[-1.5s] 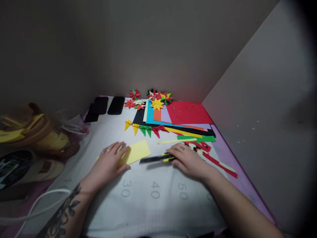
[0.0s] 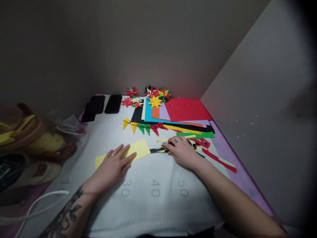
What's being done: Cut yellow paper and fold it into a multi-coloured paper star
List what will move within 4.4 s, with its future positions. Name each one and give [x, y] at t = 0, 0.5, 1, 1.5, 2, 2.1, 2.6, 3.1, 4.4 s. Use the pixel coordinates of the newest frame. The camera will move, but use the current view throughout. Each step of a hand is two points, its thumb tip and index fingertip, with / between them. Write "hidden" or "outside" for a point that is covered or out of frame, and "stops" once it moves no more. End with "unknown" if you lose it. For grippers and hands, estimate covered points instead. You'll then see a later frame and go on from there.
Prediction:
folded yellow paper: [124, 155] [124, 156] [124, 164] [126, 168] stops
black and yellow utility knife: [167, 149] [167, 151] [165, 152] [162, 152] [162, 152] [162, 152] [160, 156] [156, 162] [172, 144]
left hand: [128, 163]/[136, 155] [129, 164]/[136, 155] [129, 165]/[134, 159] [122, 162]/[133, 156] [123, 163]/[133, 157] [122, 163]/[133, 156] [123, 163]/[133, 156] [124, 163]/[133, 157] [123, 158]/[132, 156]
right hand: [169, 151]/[164, 145] [167, 153]/[162, 147] [168, 154]/[162, 147] [161, 153]/[156, 147] [161, 154]/[157, 148] [161, 154]/[157, 148] [162, 158]/[157, 152] [158, 163]/[152, 158] [175, 145]/[171, 140]

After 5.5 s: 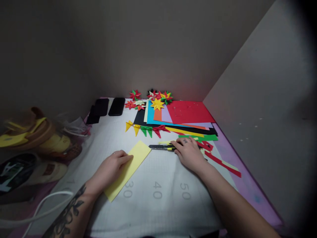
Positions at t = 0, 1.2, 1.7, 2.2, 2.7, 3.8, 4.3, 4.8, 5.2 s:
folded yellow paper: [128, 169] [128, 169] [128, 169] [128, 169] [127, 170] [127, 155] stops
black and yellow utility knife: [173, 147] [163, 142] [167, 147] [155, 163] [133, 200] [173, 146] stops
left hand: [126, 161]/[135, 159] [126, 161]/[137, 153] [128, 161]/[137, 153] [128, 161]/[137, 153] [125, 161]/[135, 154] [128, 162]/[131, 163] [126, 154]/[131, 154] [125, 154]/[131, 154] [124, 156]/[133, 152]
right hand: [176, 149]/[171, 143] [160, 145]/[155, 141] [168, 148]/[161, 144] [158, 163]/[151, 160] [138, 197]/[131, 193] [176, 148]/[171, 141] stops

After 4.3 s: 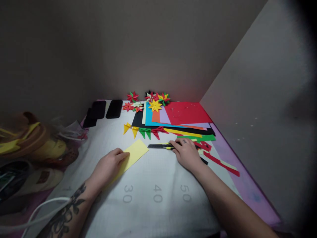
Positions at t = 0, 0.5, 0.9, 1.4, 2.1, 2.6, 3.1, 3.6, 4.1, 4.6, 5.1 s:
folded yellow paper: [126, 161] [126, 161] [126, 161] [128, 157] [127, 155] [129, 154] stops
black and yellow utility knife: [172, 147] [171, 147] [171, 148] [170, 147] [159, 150] [161, 149] [162, 150] [173, 145] stops
left hand: [124, 158]/[130, 157] [124, 158]/[130, 157] [123, 160]/[132, 155] [131, 162]/[131, 156] [136, 159]/[129, 158] stops
right hand: [175, 148]/[170, 142] [175, 149]/[170, 143] [174, 149]/[169, 143] [171, 150]/[167, 143] [165, 152]/[159, 145] [166, 152]/[161, 145] [167, 152]/[162, 145] [176, 147]/[172, 141] [175, 148]/[171, 142] stops

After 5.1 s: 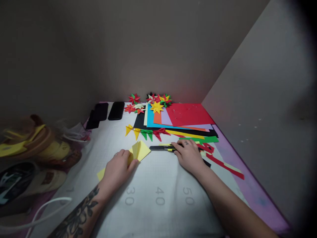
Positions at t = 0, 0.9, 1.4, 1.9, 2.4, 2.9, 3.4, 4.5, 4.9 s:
folded yellow paper: [132, 155] [130, 158] [129, 160] [128, 163] [126, 166] [132, 155] [131, 156] [131, 151] [133, 151]
black and yellow utility knife: [174, 148] [163, 146] [165, 152] [160, 158] [125, 201] [173, 148] [173, 150] [163, 151] [164, 151]
left hand: [136, 160]/[130, 160] [129, 160]/[136, 151] [130, 160]/[137, 152] [129, 158]/[138, 152] [133, 156]/[134, 157] [138, 161]/[136, 152] [142, 165]/[136, 153] [138, 154]/[136, 158] [142, 157]/[136, 158]
right hand: [176, 150]/[172, 144] [162, 148]/[157, 144] [166, 153]/[160, 148] [162, 160]/[156, 154] [132, 198]/[126, 191] [176, 149]/[172, 143] [176, 151]/[172, 145] [169, 153]/[163, 146] [169, 153]/[164, 146]

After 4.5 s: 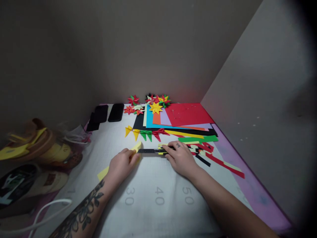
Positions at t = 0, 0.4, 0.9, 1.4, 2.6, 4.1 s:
folded yellow paper: [130, 152] [132, 152] [132, 152] [133, 152] [131, 157] [140, 156]
black and yellow utility knife: [162, 151] [163, 151] [166, 150] [167, 151] [199, 134] [200, 140]
left hand: [137, 154]/[136, 158] [141, 158]/[135, 158] [140, 157]/[136, 157] [140, 157]/[136, 158] [135, 156]/[137, 157] [132, 159]/[135, 157]
right hand: [168, 153]/[162, 146] [169, 153]/[163, 146] [170, 153]/[165, 146] [172, 154]/[167, 147] [197, 135]/[198, 130] [154, 149]/[149, 149]

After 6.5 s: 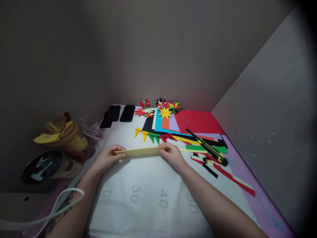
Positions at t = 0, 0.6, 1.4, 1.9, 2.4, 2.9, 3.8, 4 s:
folded yellow paper: [141, 152] [141, 152] [142, 150] [132, 142] [133, 146] [137, 144] [135, 148] [132, 148]
left hand: [127, 156]/[124, 153] [125, 151]/[122, 154] [122, 150]/[123, 150] [123, 153]/[132, 138] [131, 139]/[138, 134] [150, 157]/[148, 140] [143, 155]/[146, 142] [127, 138]/[138, 134]
right hand: [159, 150]/[158, 149] [162, 147]/[162, 150] [163, 147]/[162, 149] [156, 150]/[158, 154] [148, 161]/[147, 160] [158, 151]/[158, 135] [162, 148]/[146, 135] [168, 151]/[156, 143]

